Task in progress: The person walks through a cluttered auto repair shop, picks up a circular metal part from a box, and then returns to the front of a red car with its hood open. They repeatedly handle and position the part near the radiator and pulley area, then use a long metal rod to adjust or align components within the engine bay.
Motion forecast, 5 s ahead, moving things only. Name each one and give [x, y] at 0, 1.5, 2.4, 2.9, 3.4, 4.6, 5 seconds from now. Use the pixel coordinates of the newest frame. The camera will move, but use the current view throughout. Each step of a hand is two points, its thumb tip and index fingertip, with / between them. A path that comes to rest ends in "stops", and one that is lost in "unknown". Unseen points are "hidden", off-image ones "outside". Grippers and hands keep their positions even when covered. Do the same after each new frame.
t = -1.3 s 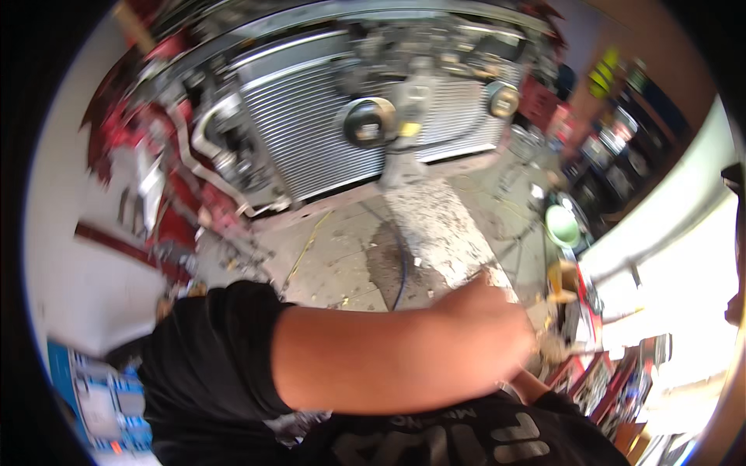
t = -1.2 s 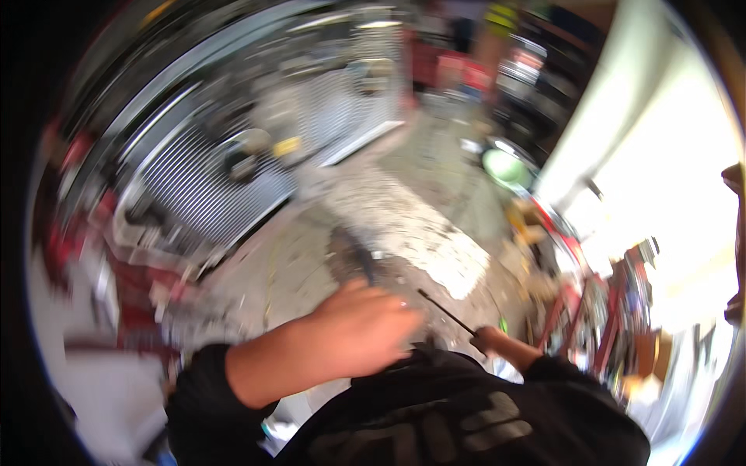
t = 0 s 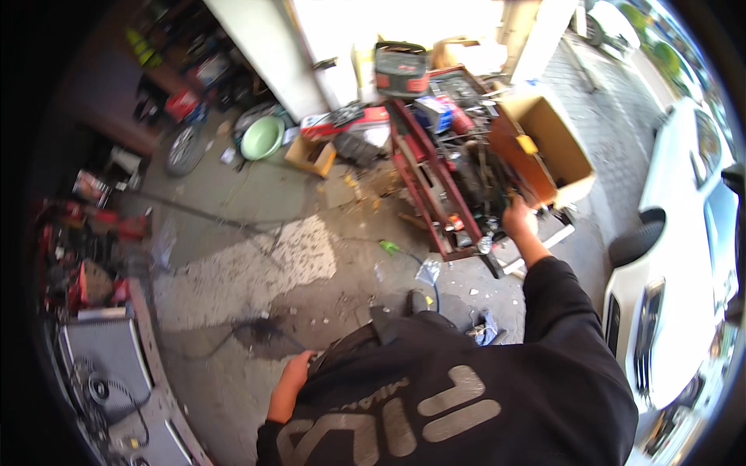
left hand: [316, 363]/[316, 351] [289, 245]/[288, 250] [295, 236]/[294, 242] [299, 227]/[299, 233] [295, 234]/[295, 239] [297, 208]/[296, 210] [338, 202]/[337, 200]
right hand: [513, 210]/[515, 204] [482, 215]/[489, 213] [486, 230]/[501, 223] [481, 224]/[496, 219] [469, 219]/[487, 213] [438, 183]/[454, 172] [586, 188]/[593, 186]

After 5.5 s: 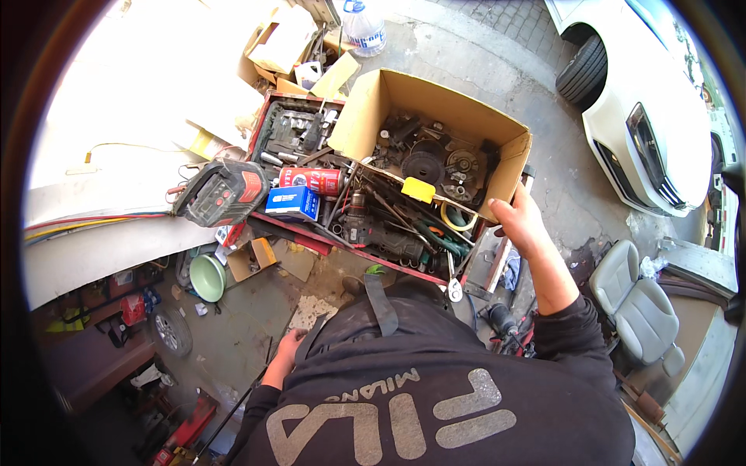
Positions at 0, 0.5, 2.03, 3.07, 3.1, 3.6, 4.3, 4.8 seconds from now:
black round pulley: [424, 167] [424, 167] [513, 125] [410, 154] [400, 156] [400, 156] [400, 156] hidden
left hand: [308, 336]/[305, 329] [319, 347]/[314, 340] [321, 339]/[315, 333] [321, 339]/[317, 334] [321, 339]/[317, 333] [324, 338]/[320, 334] [327, 337]/[322, 332] [337, 363]/[336, 361]
right hand: [492, 199]/[498, 184] [512, 172]/[541, 145] [518, 137]/[532, 117] [442, 143]/[449, 130] [445, 137]/[451, 129] [494, 191]/[492, 190] [442, 284]/[416, 266] [341, 303]/[318, 281]

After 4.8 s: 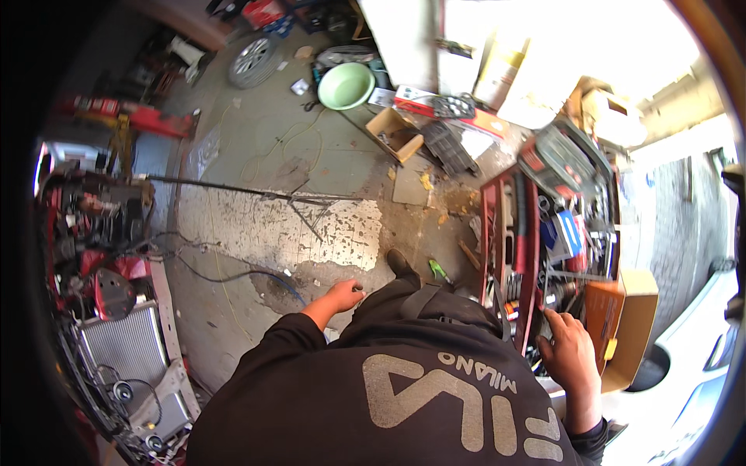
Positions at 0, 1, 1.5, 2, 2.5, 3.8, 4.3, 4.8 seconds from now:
left hand: [364, 293]/[359, 287] [321, 240]/[324, 249] [292, 148]/[291, 152] [245, 137]/[245, 144] [222, 148]/[225, 157] [172, 90]/[173, 95] [165, 50]/[166, 50] [162, 100]/[163, 103]
right hand: [543, 342]/[550, 313] [393, 113]/[391, 107] [287, 59]/[283, 57] [354, 54]/[359, 52] [278, 36]/[282, 36] [181, 39]/[184, 38] [171, 48]/[175, 48] [171, 54]/[174, 54]

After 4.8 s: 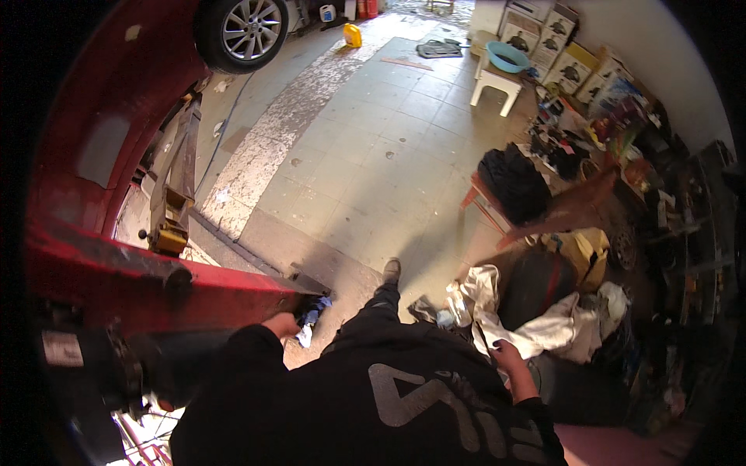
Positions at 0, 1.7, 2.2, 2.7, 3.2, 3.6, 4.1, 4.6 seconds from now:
left hand: [298, 331]/[291, 328] [443, 70]/[442, 72] [538, 90]/[534, 91] [569, 103]/[560, 102] [591, 130]/[581, 131] [600, 153]/[593, 159] [635, 194]/[632, 198] [614, 203]/[610, 205]
right hand: [487, 351]/[494, 344] [521, 145]/[517, 150] [550, 142]/[548, 147] [589, 148]/[587, 151] [630, 182]/[627, 184] [638, 200]/[636, 203] [649, 200]/[648, 205] [610, 194]/[608, 194]

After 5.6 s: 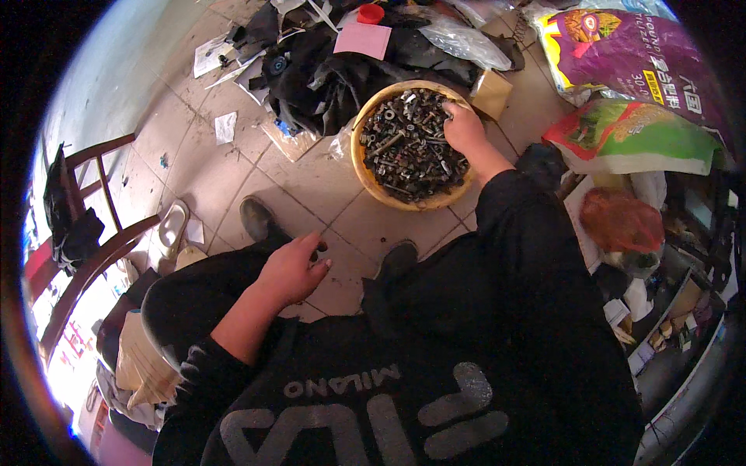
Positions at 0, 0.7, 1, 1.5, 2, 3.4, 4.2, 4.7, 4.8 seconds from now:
small dark bolt: hidden hidden hidden hidden [436, 100] [348, 292] hidden hidden hidden
left hand: [326, 264]/[318, 249] [314, 265]/[307, 252] [314, 265]/[307, 252] [311, 267]/[304, 254] [325, 262]/[318, 246] [239, 292]/[239, 274] [145, 319]/[157, 313] unknown
right hand: [446, 121]/[444, 108] [444, 119]/[443, 112] [443, 115]/[443, 109] [441, 113]/[444, 113] [431, 98]/[430, 104] [324, 316]/[352, 294] unknown

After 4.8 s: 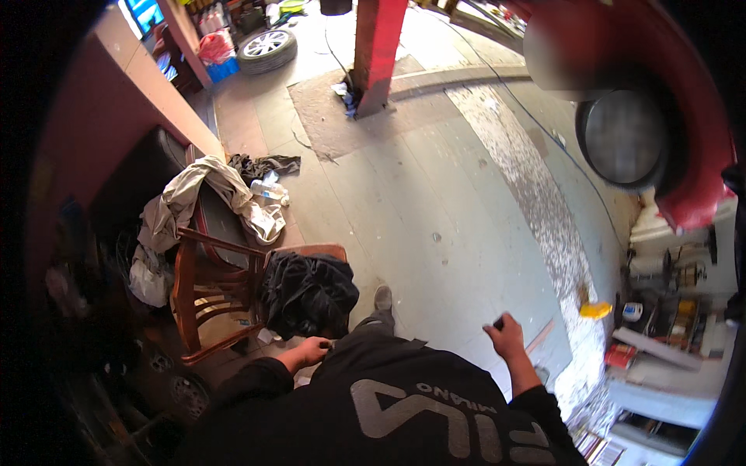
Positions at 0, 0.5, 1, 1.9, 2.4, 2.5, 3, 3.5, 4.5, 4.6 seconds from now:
small dark bolt: [499, 324] [470, 177] [436, 79] hidden hidden hidden [308, 29] outside outside outside
left hand: [329, 350]/[333, 346] [351, 263]/[353, 267] [304, 206]/[302, 217] [262, 80]/[264, 83] [252, 55]/[254, 57] [247, 57]/[249, 59] [227, 77]/[228, 80] [259, 44]/[259, 46] outside outside
right hand: [484, 330]/[498, 330] [510, 278]/[519, 277] [430, 88]/[438, 85] [324, 51]/[327, 51] [316, 54]/[324, 54] [308, 50]/[317, 50] [302, 31]/[310, 29] outside outside outside

